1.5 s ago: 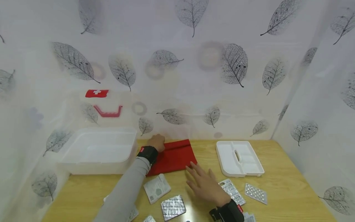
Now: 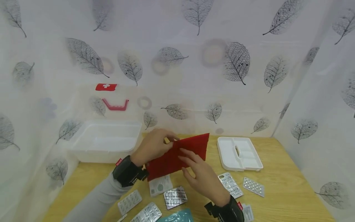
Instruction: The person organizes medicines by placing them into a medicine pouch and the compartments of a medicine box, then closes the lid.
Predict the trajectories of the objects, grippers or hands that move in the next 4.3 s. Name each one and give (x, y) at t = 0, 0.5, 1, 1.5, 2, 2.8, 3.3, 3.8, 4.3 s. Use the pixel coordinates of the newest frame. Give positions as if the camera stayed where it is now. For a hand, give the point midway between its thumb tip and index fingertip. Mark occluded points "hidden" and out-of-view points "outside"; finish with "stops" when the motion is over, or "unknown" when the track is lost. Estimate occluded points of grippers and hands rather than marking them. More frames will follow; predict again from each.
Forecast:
red medicine pouch: (176, 157) (174, 157) (166, 162) (164, 167) (160, 167) (154, 166) (155, 167) stops
teal medicine packet: (177, 217) (177, 217) (177, 217) (177, 217) (177, 217) (177, 217) outside outside outside
left hand: (176, 143) (167, 154) (164, 164) (161, 164) (151, 156) (143, 153) (144, 154) (146, 155) (148, 157)
right hand: (180, 165) (175, 168) (172, 166) (172, 169) (169, 179) (170, 188) (175, 221) (175, 221) outside

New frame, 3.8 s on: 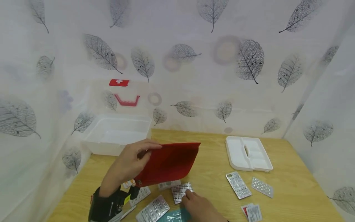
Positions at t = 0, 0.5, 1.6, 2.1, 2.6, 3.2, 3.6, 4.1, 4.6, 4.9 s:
teal medicine packet: (175, 216) (173, 217) (169, 172) (166, 177) (168, 179) (173, 169) (174, 172) (174, 175) stops
squarish silver blister pack: (181, 192) (181, 192) (181, 192) (181, 192) (181, 192) (181, 192) (180, 193) (183, 195) (187, 203) (189, 190)
right hand: (183, 216) (179, 220) (184, 172) (176, 175) (178, 175) (192, 184) (184, 195) (184, 192) (184, 206) (187, 196)

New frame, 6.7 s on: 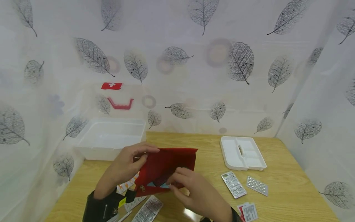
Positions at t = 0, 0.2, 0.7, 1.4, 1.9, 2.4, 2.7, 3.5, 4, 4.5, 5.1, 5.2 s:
red medicine pouch: (165, 169) (165, 165) (164, 165) (164, 167) (164, 167) (164, 169) (164, 169) (164, 171) (164, 165) (164, 160) stops
teal medicine packet: (163, 186) (173, 173) (173, 174) (174, 174) (174, 174) (172, 182) (170, 183) (166, 185) (176, 172) (177, 165) (177, 169) (176, 169)
squarish silver blister pack: (161, 181) (164, 173) (163, 174) (163, 175) (163, 175) hidden hidden hidden hidden hidden hidden hidden
long silver blister pack with yellow pills: (148, 210) (148, 210) (142, 216) (142, 220) (155, 201) (170, 178) (168, 178) (165, 181) (171, 169) stops
left hand: (153, 153) (151, 150) (150, 150) (151, 150) (151, 151) (152, 152) (153, 153) (154, 154) (149, 148) (145, 143) stops
right hand: (167, 189) (153, 211) outside outside outside (175, 175) (172, 172) (168, 175) (173, 190) (166, 183) (165, 186) (166, 187)

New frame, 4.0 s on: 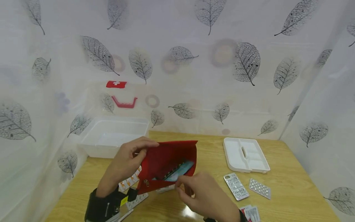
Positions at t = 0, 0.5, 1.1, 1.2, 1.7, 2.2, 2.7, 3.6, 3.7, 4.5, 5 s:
red medicine pouch: (168, 165) (167, 160) (166, 162) (166, 162) (166, 163) (168, 166) (170, 170) (171, 170) (170, 169) (150, 159) (151, 159)
teal medicine packet: (179, 172) (180, 165) (180, 169) (179, 169) (180, 170) (181, 173) (179, 177) (176, 184) (190, 171) (166, 166) (166, 166)
white medicine sachet: (166, 189) (166, 189) (166, 189) (167, 189) (164, 203) (164, 206) (168, 175) (169, 171) (172, 168) (153, 159) (154, 159)
left hand: (152, 147) (149, 143) (149, 144) (149, 144) (149, 144) (151, 146) (154, 149) (157, 149) (156, 148) (133, 140) (134, 140)
right hand: (175, 191) (168, 183) (167, 186) (168, 187) (168, 200) (171, 202) (178, 175) (175, 181) (171, 191) (123, 221) outside

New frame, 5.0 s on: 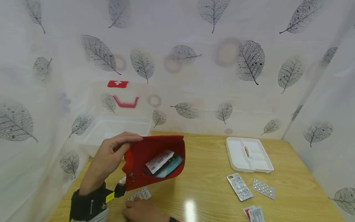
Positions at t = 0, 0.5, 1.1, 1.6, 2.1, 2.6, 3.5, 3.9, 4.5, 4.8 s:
red medicine pouch: (154, 160) (156, 162) (158, 164) (163, 167) (166, 171) (168, 172) (163, 158) (162, 159) (161, 163) (161, 165)
teal medicine packet: (170, 166) (172, 168) (172, 171) (175, 176) (174, 185) (174, 187) (179, 164) (177, 164) (174, 173) (174, 175)
white medicine sachet: (159, 161) (161, 162) (162, 164) (167, 168) (168, 176) (167, 177) (168, 159) (167, 160) (165, 165) (165, 168)
pale blister pack of small round pills: (140, 195) (140, 195) (140, 195) (140, 195) (140, 195) (140, 195) (140, 195) (136, 199) (137, 199) (144, 202)
left hand: (137, 140) (140, 141) (142, 143) (147, 146) (153, 149) (155, 151) (145, 140) (143, 140) (144, 144) (144, 143)
right hand: outside outside (155, 220) (177, 188) (172, 173) (169, 171) (148, 207) (141, 201) (141, 205) (144, 212)

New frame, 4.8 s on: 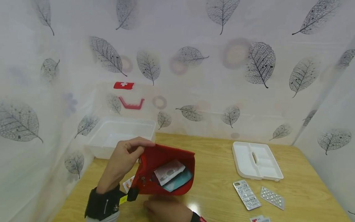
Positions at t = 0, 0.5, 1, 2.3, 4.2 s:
teal medicine packet: (179, 181) (181, 177) hidden (186, 175) (187, 177)
white medicine sachet: (169, 172) (171, 169) (173, 173) (178, 170) (178, 172)
pale blister pack of small round pills: (147, 208) (164, 218) (177, 183) (168, 168) (166, 170)
left hand: (149, 146) (150, 146) (156, 149) (153, 146) (154, 145)
right hand: (147, 217) (165, 220) (180, 185) unknown

